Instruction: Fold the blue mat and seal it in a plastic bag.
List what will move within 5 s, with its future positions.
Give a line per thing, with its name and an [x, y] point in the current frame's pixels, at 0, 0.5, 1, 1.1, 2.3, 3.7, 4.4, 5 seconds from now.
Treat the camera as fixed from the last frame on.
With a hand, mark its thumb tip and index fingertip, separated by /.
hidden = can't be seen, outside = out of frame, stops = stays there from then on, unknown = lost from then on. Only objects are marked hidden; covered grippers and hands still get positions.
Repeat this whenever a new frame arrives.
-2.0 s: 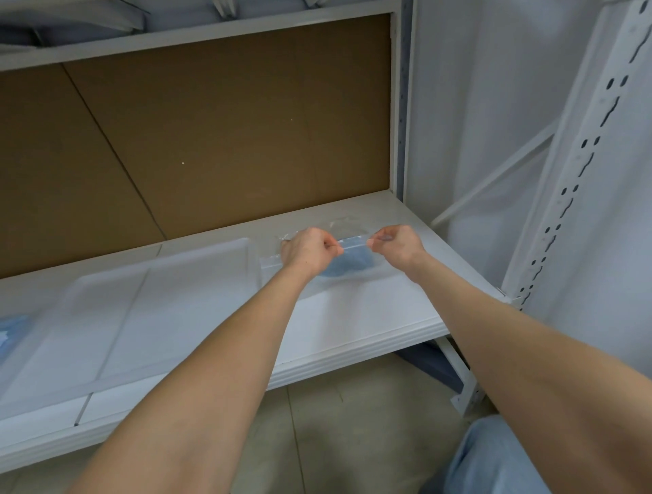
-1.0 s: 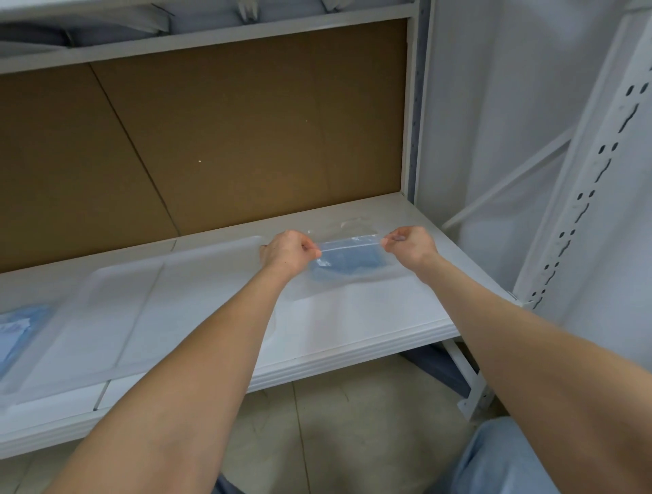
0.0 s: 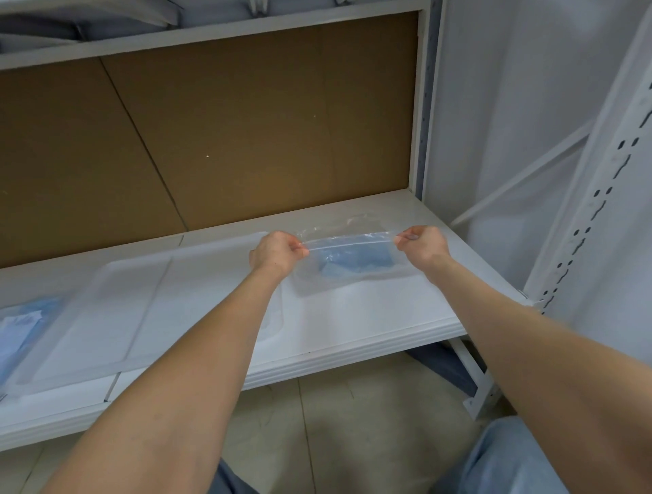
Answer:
clear zip bag with blue mat: [354, 259] [355, 258] [355, 256] [355, 255] [335, 267] [360, 257] stops
left hand: [304, 247]/[302, 250] [299, 248]/[296, 250] [295, 246]/[296, 250] [306, 249]/[300, 243] [327, 248]/[328, 251] [323, 250]/[320, 244] [315, 236]/[312, 238] [307, 243]/[300, 245]
right hand: [398, 236]/[395, 239] [400, 234]/[401, 236] [404, 232]/[404, 235] [407, 231]/[404, 234] [334, 248]/[339, 256] [411, 242]/[409, 246] [406, 222]/[409, 221] [394, 232]/[414, 234]

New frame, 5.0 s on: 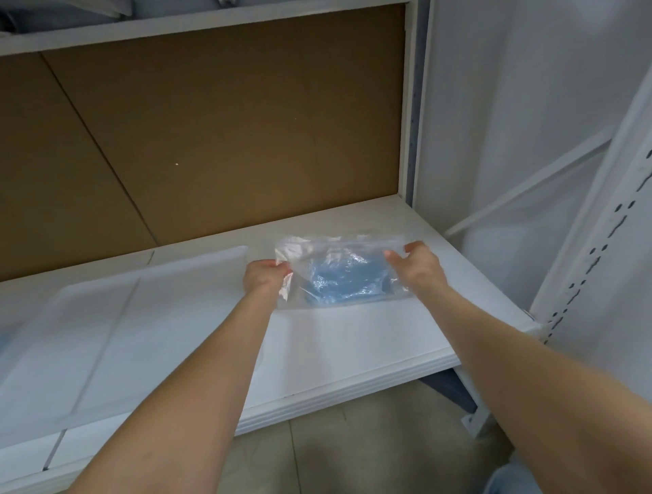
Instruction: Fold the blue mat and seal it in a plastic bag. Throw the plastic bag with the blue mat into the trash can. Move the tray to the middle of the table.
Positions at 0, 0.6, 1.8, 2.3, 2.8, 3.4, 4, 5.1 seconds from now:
clear zip bag with blue mat: [346, 275] [345, 284] [408, 273] [529, 335] outside outside outside hidden
left hand: [290, 262]/[281, 263] [329, 273]/[314, 273] [357, 258]/[355, 254] [461, 299]/[464, 285] [585, 412]/[585, 391] outside outside [286, 317]/[294, 298]
right hand: [385, 247]/[407, 248] [362, 270]/[385, 268] [449, 271]/[451, 263] [571, 306]/[579, 308] outside outside outside [342, 310]/[346, 255]

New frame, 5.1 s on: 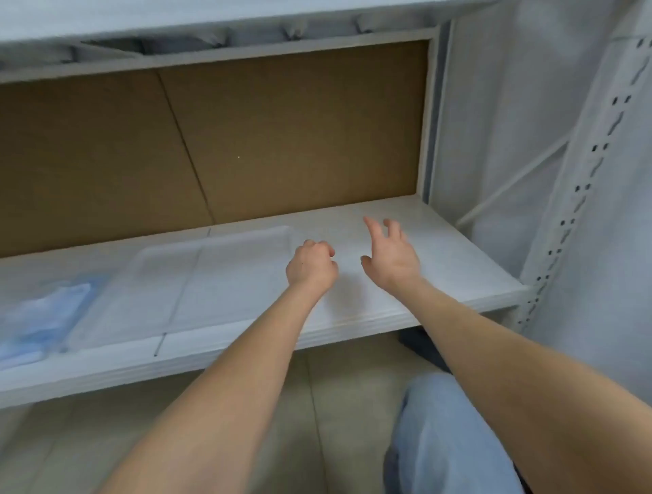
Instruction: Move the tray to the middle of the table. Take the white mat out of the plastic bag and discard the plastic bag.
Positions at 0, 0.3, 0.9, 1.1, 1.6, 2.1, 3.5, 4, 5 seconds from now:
translucent plastic tray: [199, 283] [199, 283] [219, 277] [261, 273] [295, 260] [303, 259] stops
clear zip bag with white label: [46, 318] [46, 318] [46, 318] [46, 318] [46, 318] [46, 318] [181, 282] [184, 254] [270, 265]
folded white mat with blue edge: [41, 321] [41, 321] [41, 321] [41, 321] [41, 321] [41, 321] [175, 286] [170, 257] [261, 266]
left hand: [325, 257]/[330, 247] [251, 265]/[247, 255] [248, 270]/[239, 264] [246, 267]/[239, 263] [219, 282]/[214, 281] [171, 277]/[161, 272] [156, 267]/[149, 261] [130, 263]/[119, 251] [266, 244]/[262, 239]
right hand: [365, 253]/[370, 215] [293, 252]/[304, 225] [309, 258]/[308, 248] [345, 252]/[344, 241] [356, 246]/[357, 233] [239, 250]/[240, 232] [190, 272]/[200, 271] [208, 257]/[201, 251] [307, 241]/[307, 241]

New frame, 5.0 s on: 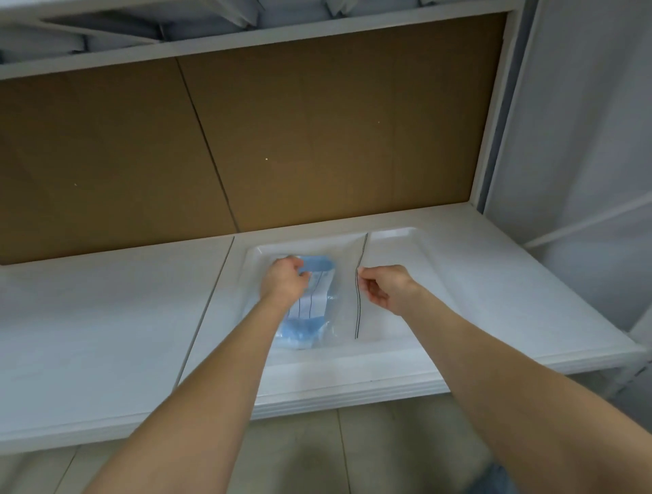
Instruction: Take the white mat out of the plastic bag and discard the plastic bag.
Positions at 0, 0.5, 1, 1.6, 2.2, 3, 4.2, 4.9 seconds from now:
clear zip bag with white label: [311, 298] [301, 297] [303, 298] [317, 290] [315, 293] [309, 292] [310, 266] [279, 274]
folded white mat with blue edge: [301, 304] [282, 297] [282, 297] [309, 297] [312, 302] [301, 296] [322, 273] [356, 265]
left hand: [306, 272]/[301, 264] [360, 280]/[356, 283] [324, 272]/[331, 267] [306, 262]/[295, 237] [332, 250]/[352, 236] [272, 269]/[262, 286] [241, 267]/[240, 277] [233, 247]/[231, 277]
right hand: [356, 273]/[358, 274] [353, 269]/[354, 278] [381, 284]/[380, 274] [392, 292]/[383, 272] [348, 278]/[353, 275] [317, 288]/[326, 299] [349, 252]/[348, 265] [380, 240]/[376, 256]

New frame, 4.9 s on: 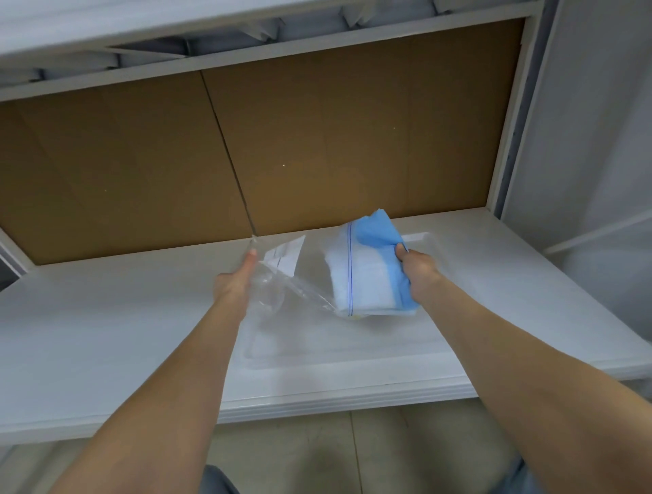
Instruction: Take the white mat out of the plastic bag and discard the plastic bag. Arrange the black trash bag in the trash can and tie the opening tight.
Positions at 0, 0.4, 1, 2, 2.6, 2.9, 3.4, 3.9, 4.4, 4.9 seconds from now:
clear zip bag with white label: [295, 277] [293, 272] [304, 228] outside outside outside outside outside stops
folded white mat with blue edge: [371, 269] [384, 267] [387, 286] [379, 267] stops
left hand: [252, 250]/[249, 280] [251, 272]/[262, 269] [255, 225]/[270, 221] [641, 331]/[635, 341] outside outside outside outside outside outside
right hand: [395, 245]/[390, 261] [420, 239]/[411, 255] [420, 271]/[423, 266] outside/[638, 324] outside outside outside outside outside outside

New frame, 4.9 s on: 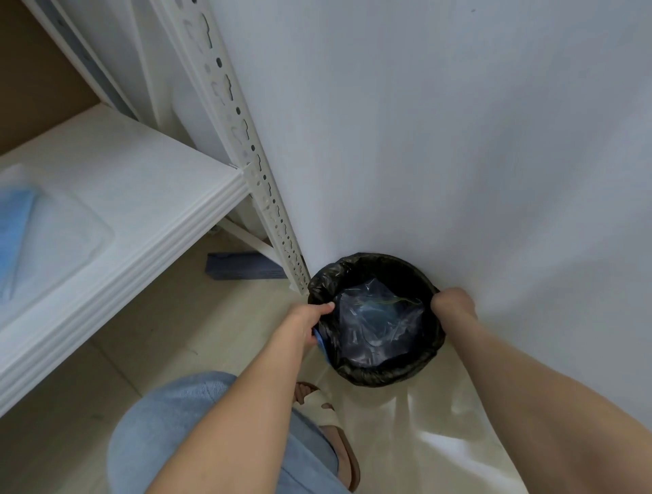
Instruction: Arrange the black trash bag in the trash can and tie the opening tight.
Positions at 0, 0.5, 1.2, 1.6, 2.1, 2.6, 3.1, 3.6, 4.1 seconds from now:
black trash bag: [377, 320] [374, 320] [371, 316] [369, 314] [366, 312] [363, 308] [358, 310] [351, 312] [358, 303]
left hand: [337, 310]/[332, 316] [339, 308]/[342, 312] [331, 302]/[334, 307] [315, 274]/[311, 294] [297, 271]/[302, 265] [252, 274]/[267, 261] [303, 284]/[267, 265] [314, 264]/[301, 254] [314, 220]/[320, 218]
right hand: [441, 306]/[443, 310] [439, 297]/[447, 296] [413, 284]/[416, 288] [405, 254]/[416, 269] [413, 262]/[410, 262] [432, 260]/[417, 248] [408, 266]/[398, 261] [402, 243]/[392, 243] [424, 243]/[419, 241]

